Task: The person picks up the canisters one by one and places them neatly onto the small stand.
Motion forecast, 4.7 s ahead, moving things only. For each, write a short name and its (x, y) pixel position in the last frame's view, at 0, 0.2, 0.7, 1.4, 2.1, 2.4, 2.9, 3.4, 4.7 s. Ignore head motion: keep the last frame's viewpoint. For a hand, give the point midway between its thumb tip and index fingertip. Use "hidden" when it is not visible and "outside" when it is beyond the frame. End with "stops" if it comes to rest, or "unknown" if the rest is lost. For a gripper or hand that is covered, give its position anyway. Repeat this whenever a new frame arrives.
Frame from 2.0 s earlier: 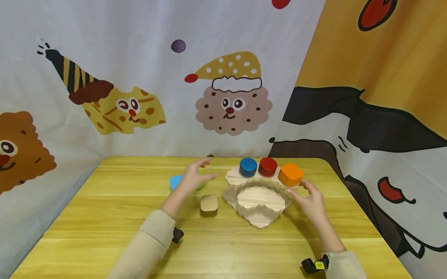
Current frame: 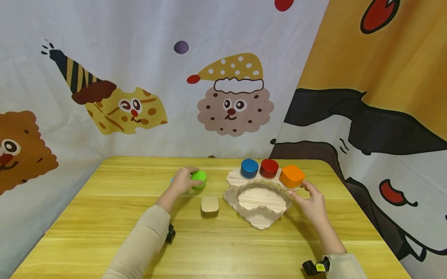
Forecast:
green round canister: (199, 180) (200, 179) (206, 177) (222, 171) (234, 173) stops
left hand: (202, 177) (203, 176) (210, 174) (227, 169) (238, 172) (239, 172) (237, 171) (214, 174) (177, 181)

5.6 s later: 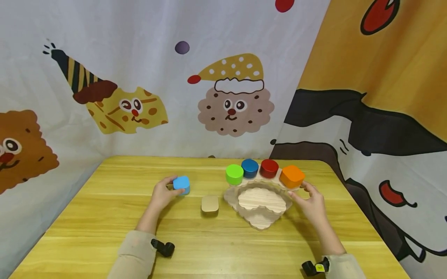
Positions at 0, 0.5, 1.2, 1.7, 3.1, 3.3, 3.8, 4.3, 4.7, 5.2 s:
light blue square canister: (182, 185) (183, 183) (195, 184) (210, 191) (262, 197) (266, 198) (272, 198) (275, 199) stops
left hand: (181, 183) (183, 182) (195, 183) (212, 190) (264, 195) (269, 195) (274, 196) stops

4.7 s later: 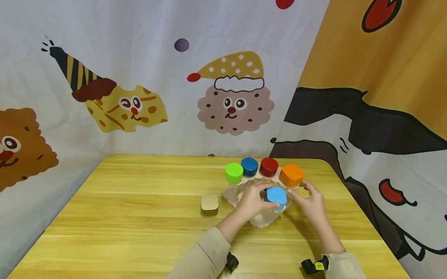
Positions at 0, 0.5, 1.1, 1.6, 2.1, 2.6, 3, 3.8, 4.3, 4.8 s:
gold square canister: (210, 204) (210, 204) (210, 204) (210, 204) (210, 204) (210, 204) (210, 203) (214, 205) (223, 206) (236, 204)
left hand: (279, 196) (276, 196) (253, 201) (228, 200) (212, 199) (209, 203) (210, 203) (214, 203) (225, 205) (237, 203)

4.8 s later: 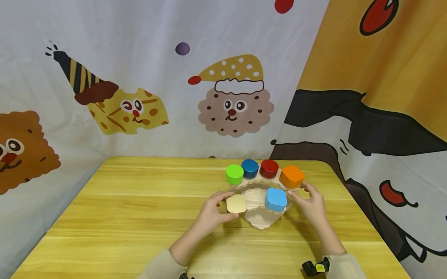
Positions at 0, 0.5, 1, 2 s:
gold square canister: (236, 205) (248, 203) (251, 200) (253, 197)
left hand: (238, 205) (250, 202) (253, 198) (254, 195)

